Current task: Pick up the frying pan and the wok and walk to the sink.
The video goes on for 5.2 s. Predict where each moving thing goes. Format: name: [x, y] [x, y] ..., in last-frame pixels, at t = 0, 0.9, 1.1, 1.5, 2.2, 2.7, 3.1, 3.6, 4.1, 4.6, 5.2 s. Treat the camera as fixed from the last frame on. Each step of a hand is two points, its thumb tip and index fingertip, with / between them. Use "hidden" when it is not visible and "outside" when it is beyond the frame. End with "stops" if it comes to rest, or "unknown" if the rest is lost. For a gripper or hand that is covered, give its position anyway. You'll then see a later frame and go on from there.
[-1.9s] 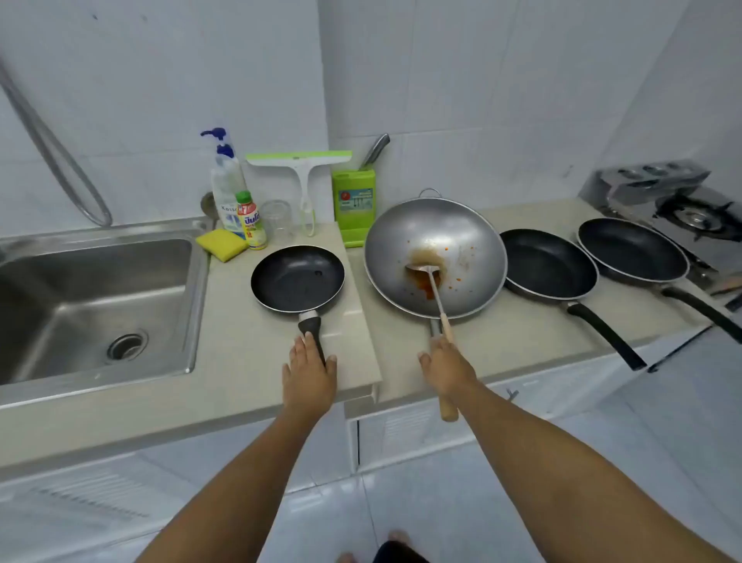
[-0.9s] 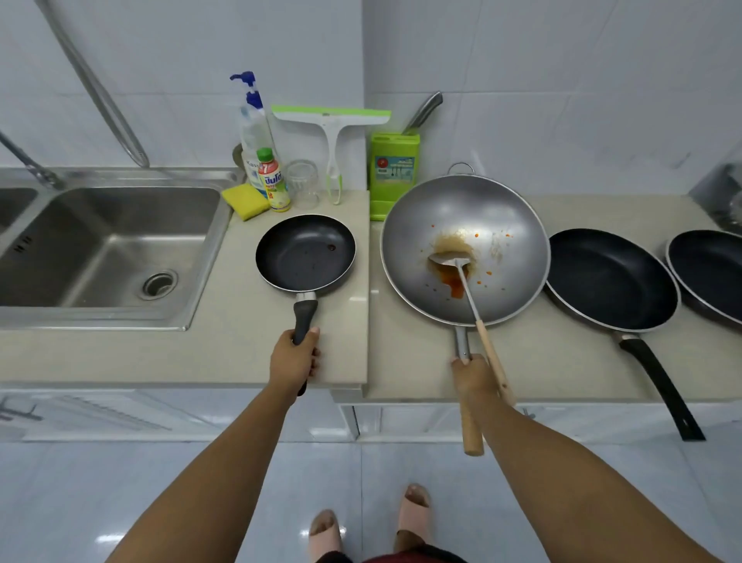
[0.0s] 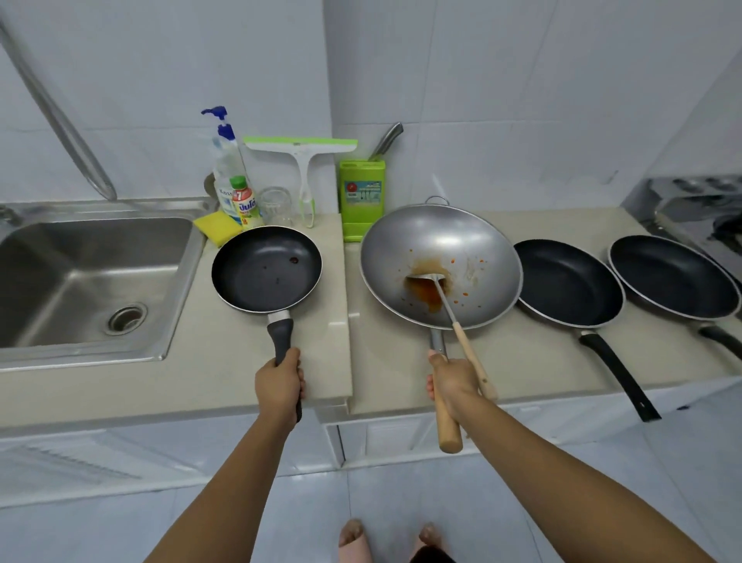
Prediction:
small black frying pan: [267, 269] outside outside hidden hidden hidden hidden hidden outside outside outside
steel wok with wooden handle: [441, 266] [242, 301] [98, 368] outside outside outside outside outside outside outside outside
metal spatula with wooden handle: [454, 323] [319, 380] [200, 439] outside outside outside outside outside outside outside outside
left hand: [298, 356]/[299, 368] outside outside outside unknown
right hand: [432, 352]/[429, 368] [308, 440]/[316, 469] [197, 510]/[213, 542] outside outside outside outside outside outside outside outside

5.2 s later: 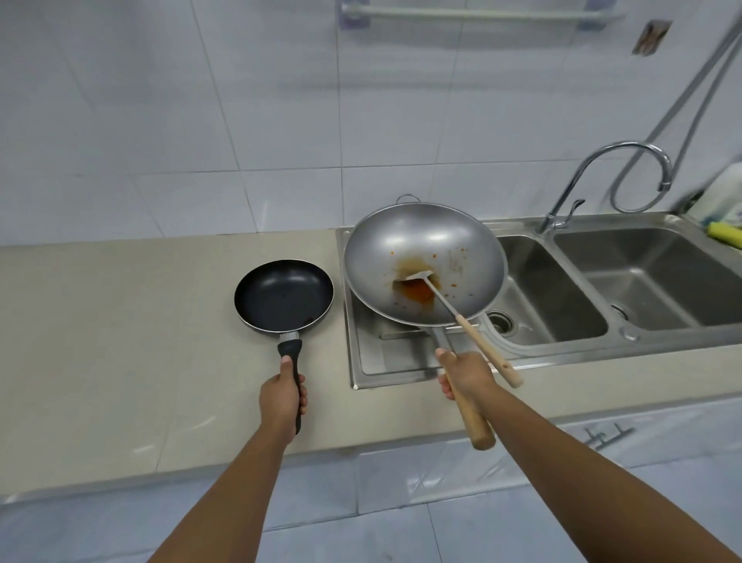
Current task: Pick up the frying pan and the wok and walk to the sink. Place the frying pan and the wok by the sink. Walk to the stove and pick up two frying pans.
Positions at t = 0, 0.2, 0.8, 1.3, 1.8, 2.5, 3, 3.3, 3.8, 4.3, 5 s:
small black frying pan: [284, 297] [289, 298] [293, 300] [293, 302] [296, 316] stops
steel wok with wooden handle: [424, 263] [428, 264] [426, 267] [427, 267] [438, 273] stops
left hand: [286, 359]/[306, 384] [290, 358]/[310, 384] [292, 364]/[311, 391] [289, 370]/[301, 392] [408, 343]/[392, 321] outside/[730, 416] outside outside outside outside outside
right hand: [444, 350]/[440, 370] [438, 360]/[445, 370] [446, 373]/[456, 352] [452, 379]/[458, 352] [494, 364]/[507, 350] outside outside outside outside outside outside

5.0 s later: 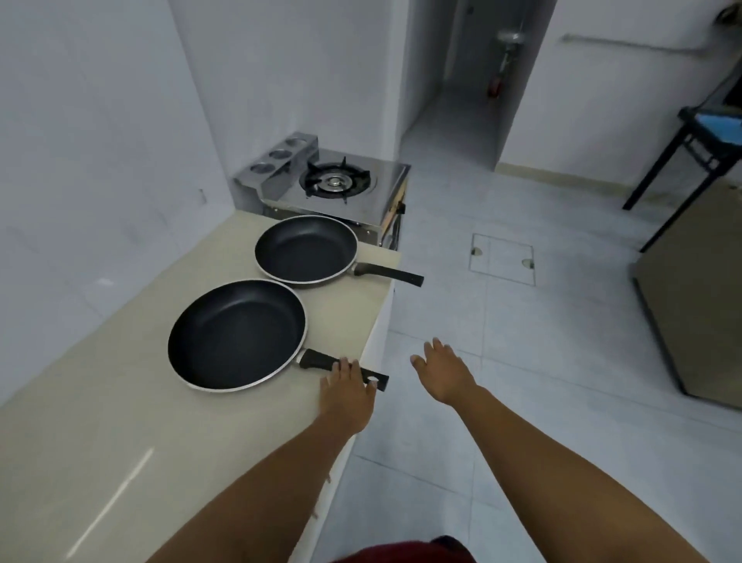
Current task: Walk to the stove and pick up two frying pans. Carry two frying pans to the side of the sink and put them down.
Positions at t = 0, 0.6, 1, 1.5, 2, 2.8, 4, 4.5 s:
large black frying pan: [238, 334] [238, 334] [244, 334] [250, 332] [293, 364] outside hidden hidden
large black frying pan: [306, 250] [306, 250] [310, 251] [309, 250] [295, 259] [322, 448] outside hidden
left hand: [370, 378]/[351, 358] [355, 350]/[324, 349] [330, 356]/[310, 366] [323, 343]/[347, 356] [373, 348]/[397, 356] [535, 499]/[531, 471] outside unknown
right hand: [416, 356]/[428, 342] [400, 288]/[399, 273] [383, 274]/[379, 263] [365, 269]/[383, 279] [371, 255]/[384, 266] [400, 356]/[407, 347] outside unknown

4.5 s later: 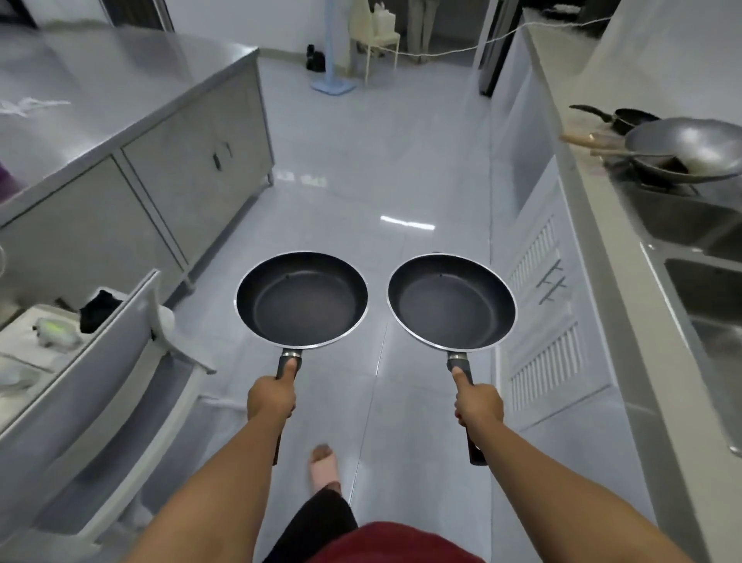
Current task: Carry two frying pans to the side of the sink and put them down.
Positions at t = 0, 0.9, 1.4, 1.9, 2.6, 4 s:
large black frying pan: [301, 300] [366, 128] [397, 82] [431, 44] [527, 31] [601, 60]
large black frying pan: [452, 302] [449, 149] [470, 102] [497, 67] [578, 60] [614, 72]
left hand: [291, 360]/[293, 395] [350, 170]/[347, 189] [380, 118]/[377, 135] [412, 72]/[406, 85] [503, 49]/[495, 60] [575, 67]/[561, 74]
right hand: [457, 369]/[455, 400] [447, 184]/[445, 198] [465, 129]/[462, 144] [481, 91]/[475, 102] [552, 74]/[541, 84] [583, 89]/[569, 96]

